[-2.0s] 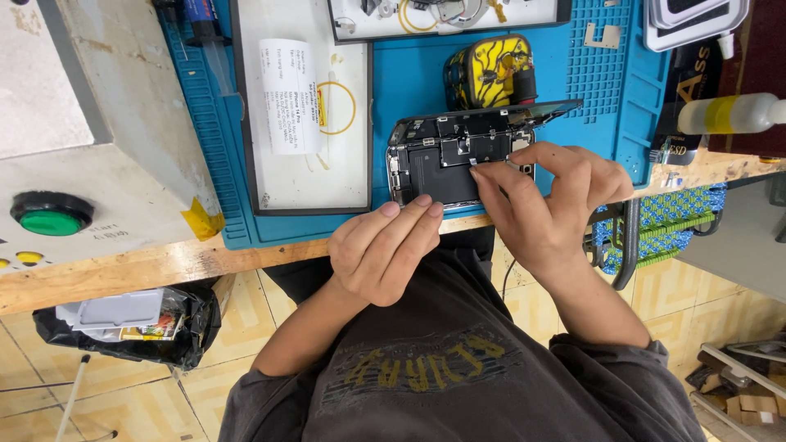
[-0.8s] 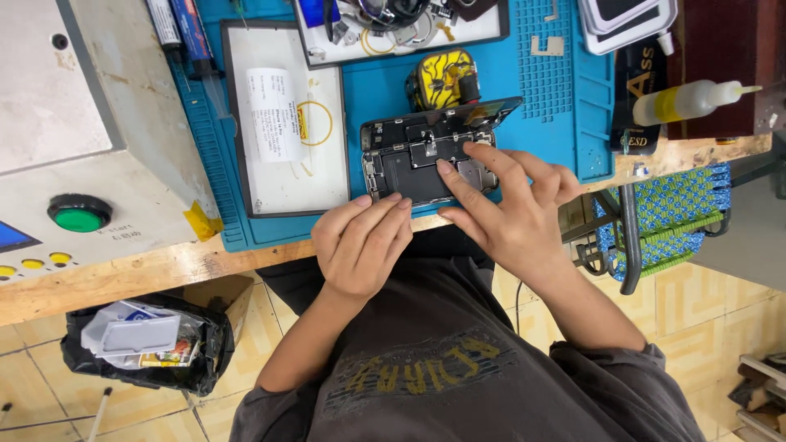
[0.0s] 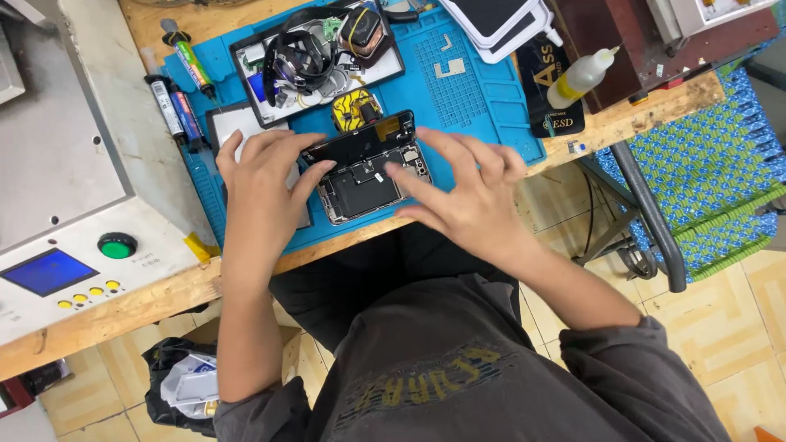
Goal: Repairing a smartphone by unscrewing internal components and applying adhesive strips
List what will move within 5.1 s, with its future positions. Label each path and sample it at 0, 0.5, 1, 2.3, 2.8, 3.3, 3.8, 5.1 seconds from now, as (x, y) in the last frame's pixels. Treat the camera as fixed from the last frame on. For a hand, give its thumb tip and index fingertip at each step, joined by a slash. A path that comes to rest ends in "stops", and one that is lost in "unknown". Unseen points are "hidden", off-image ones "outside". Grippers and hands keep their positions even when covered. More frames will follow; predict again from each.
smartphone with black screen: (371, 176) (363, 187) (366, 181) (381, 176) (393, 199) (432, 214) (400, 262) (347, 204)
left hand: (328, 165)/(322, 141) (330, 173)/(327, 158) (322, 175)/(316, 159) (357, 217)/(357, 175) (391, 245)/(375, 201) (438, 278)/(413, 231) (386, 317)/(368, 191) (372, 244)/(316, 172)
right hand: (389, 205)/(395, 160) (375, 161)/(364, 105) (603, 233)/(573, 226) (442, 199)/(452, 187) (431, 226)/(397, 215) (466, 223)/(446, 188) (436, 196)/(371, 242) (391, 230)/(351, 217)

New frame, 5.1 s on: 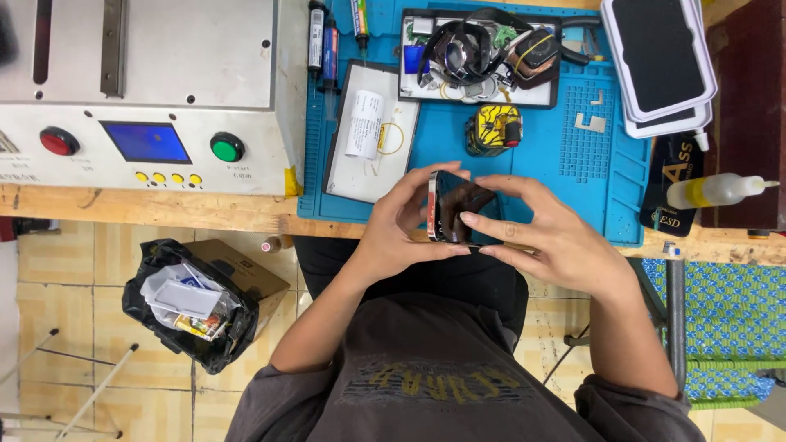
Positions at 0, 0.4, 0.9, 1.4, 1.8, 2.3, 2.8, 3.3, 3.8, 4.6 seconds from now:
smartphone with black screen: (462, 209) (461, 213) (456, 213) (446, 211) (458, 221) (484, 215) (483, 213) (487, 215) (491, 217) (533, 210)
left hand: (470, 256)/(452, 167) (471, 260)/(452, 167) (459, 255)/(443, 160) (415, 219)/(421, 162) (447, 211)/(449, 192) (473, 208)/(470, 196) (478, 211)/(475, 198) (482, 221)/(478, 203) (493, 224)/(481, 201) (512, 225)/(508, 201)
right hand: (484, 249)/(463, 223) (484, 249)/(454, 230) (485, 256)/(454, 229) (456, 253)/(428, 223) (487, 220)/(437, 220) (497, 225)/(500, 195) (498, 209)/(494, 202) (495, 214)/(494, 208) (501, 214)/(505, 208) (575, 208)/(586, 198)

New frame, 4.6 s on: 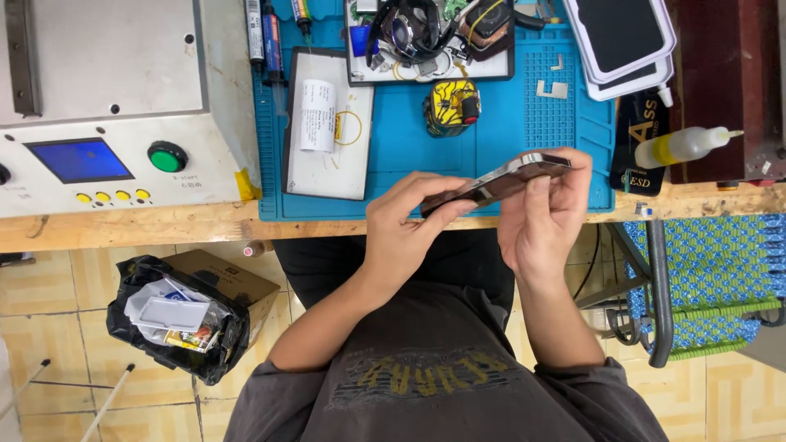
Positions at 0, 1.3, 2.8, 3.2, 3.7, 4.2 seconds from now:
smartphone with black screen: (495, 183) (466, 188) (451, 173) (457, 191) (470, 194) (485, 189)
left hand: (473, 201)/(466, 177) (458, 203)/(442, 170) (456, 177)/(454, 162) (453, 202)/(449, 182) (468, 204)/(465, 183) (468, 192)/(466, 183)
right hand: (538, 175)/(549, 163) (502, 185)/(496, 178) (476, 184)/(470, 163) (467, 189)/(466, 178) (482, 197)/(483, 185) (507, 199)/(502, 180)

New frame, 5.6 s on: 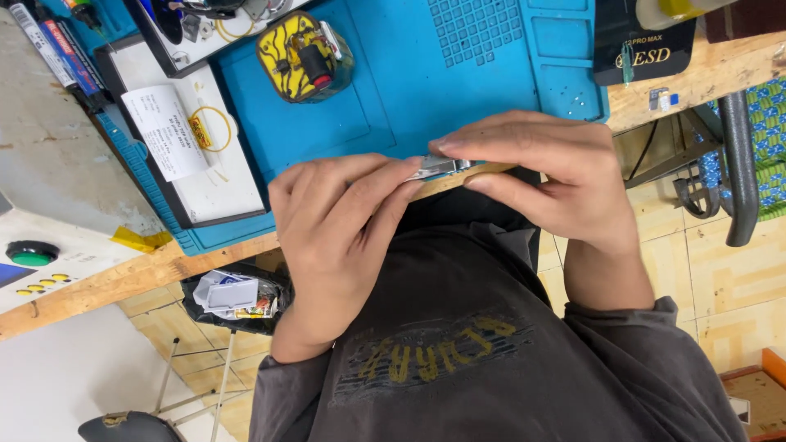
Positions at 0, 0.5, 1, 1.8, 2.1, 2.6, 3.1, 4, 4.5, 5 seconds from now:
smartphone with black screen: (437, 167) (440, 167) (441, 166) (395, 212) (392, 217) (359, 233) (337, 233) (308, 218) (321, 184) (357, 154)
left hand: (418, 180)/(417, 169) (428, 169)/(431, 170) (422, 169)/(425, 163) (348, 235)/(351, 210) (340, 241)/(346, 213) (333, 266)/(329, 241) (322, 270)/(310, 242) (282, 234)/(258, 214) (268, 207)/(225, 197) (282, 207)/(208, 162)
right hand: (462, 179)/(446, 152) (453, 165)/(447, 155) (451, 165)/(443, 144) (408, 207)/(401, 181) (403, 209)/(394, 191) (391, 214)/(362, 209) (368, 253)/(347, 218) (339, 205)/(315, 187) (339, 191)/(335, 165) (355, 161)/(352, 146)

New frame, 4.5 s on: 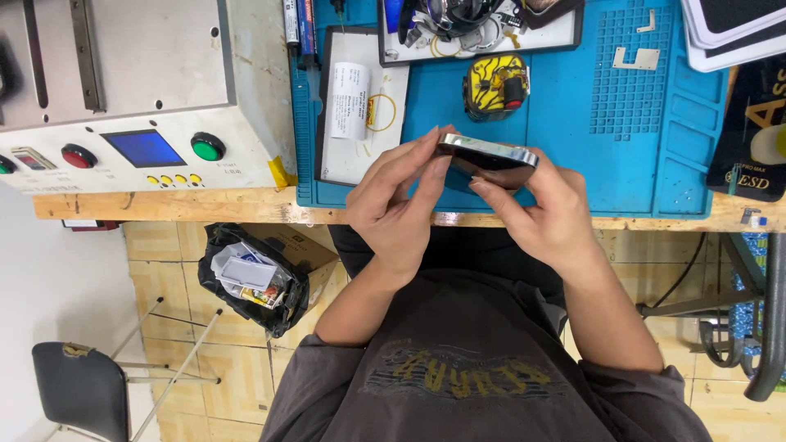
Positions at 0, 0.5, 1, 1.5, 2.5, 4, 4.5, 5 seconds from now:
smartphone with black screen: (484, 163) (521, 151) (581, 198) (591, 207) (571, 223) (599, 203) (584, 210) (516, 217)
left hand: (449, 161)/(431, 139) (469, 162)/(442, 108) (508, 251)/(510, 250) (522, 253)/(528, 256) (542, 285)/(528, 261) (519, 259)/(518, 241) (509, 249)/(507, 247) (490, 240)/(506, 251)
right hand: (477, 180)/(487, 157) (517, 156)/(520, 144) (581, 197)/(548, 147) (661, 206)/(556, 177) (636, 195)/(519, 200) (621, 236)/(598, 160) (578, 255)/(630, 163) (609, 225)/(557, 139)

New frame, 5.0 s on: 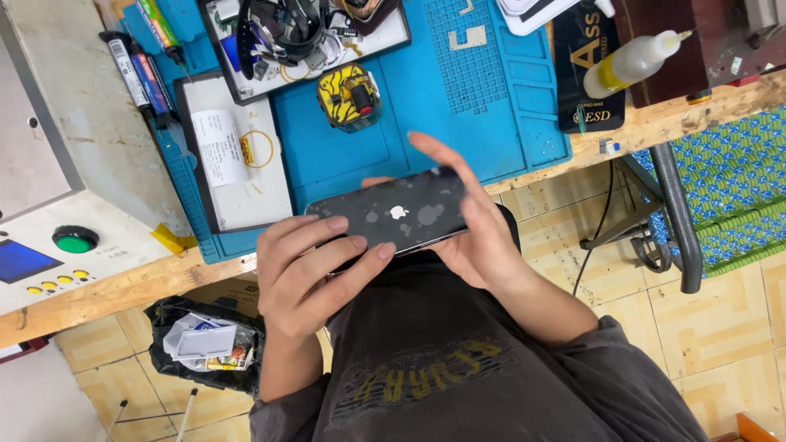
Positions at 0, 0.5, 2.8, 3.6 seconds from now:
smartphone with black screen: (393, 215) (386, 174) (436, 163) (540, 62)
stack of white plastic screen trays with black inserts: (538, 9) (538, 9) (584, 39) (401, 288)
left hand: (372, 245)/(391, 250) (341, 212)/(322, 194) (348, 252)/(339, 244) (351, 253)/(314, 261)
right hand: (467, 199)/(416, 131) (405, 210)/(418, 165) (582, 58)/outside (410, 306)/(394, 260)

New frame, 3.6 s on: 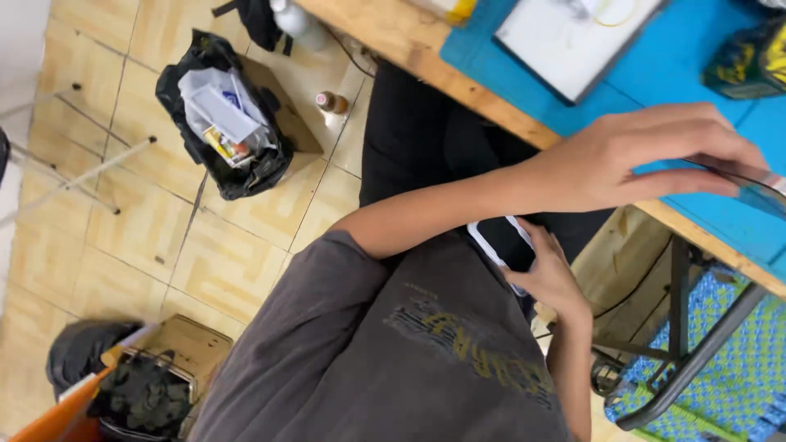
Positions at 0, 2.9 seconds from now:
smartphone with black screen: (749, 187) (773, 250)
stack of white plastic screen trays with black inserts: (504, 246) (333, 149)
left hand: (720, 202)/(753, 180) (354, 159)/(326, 152)

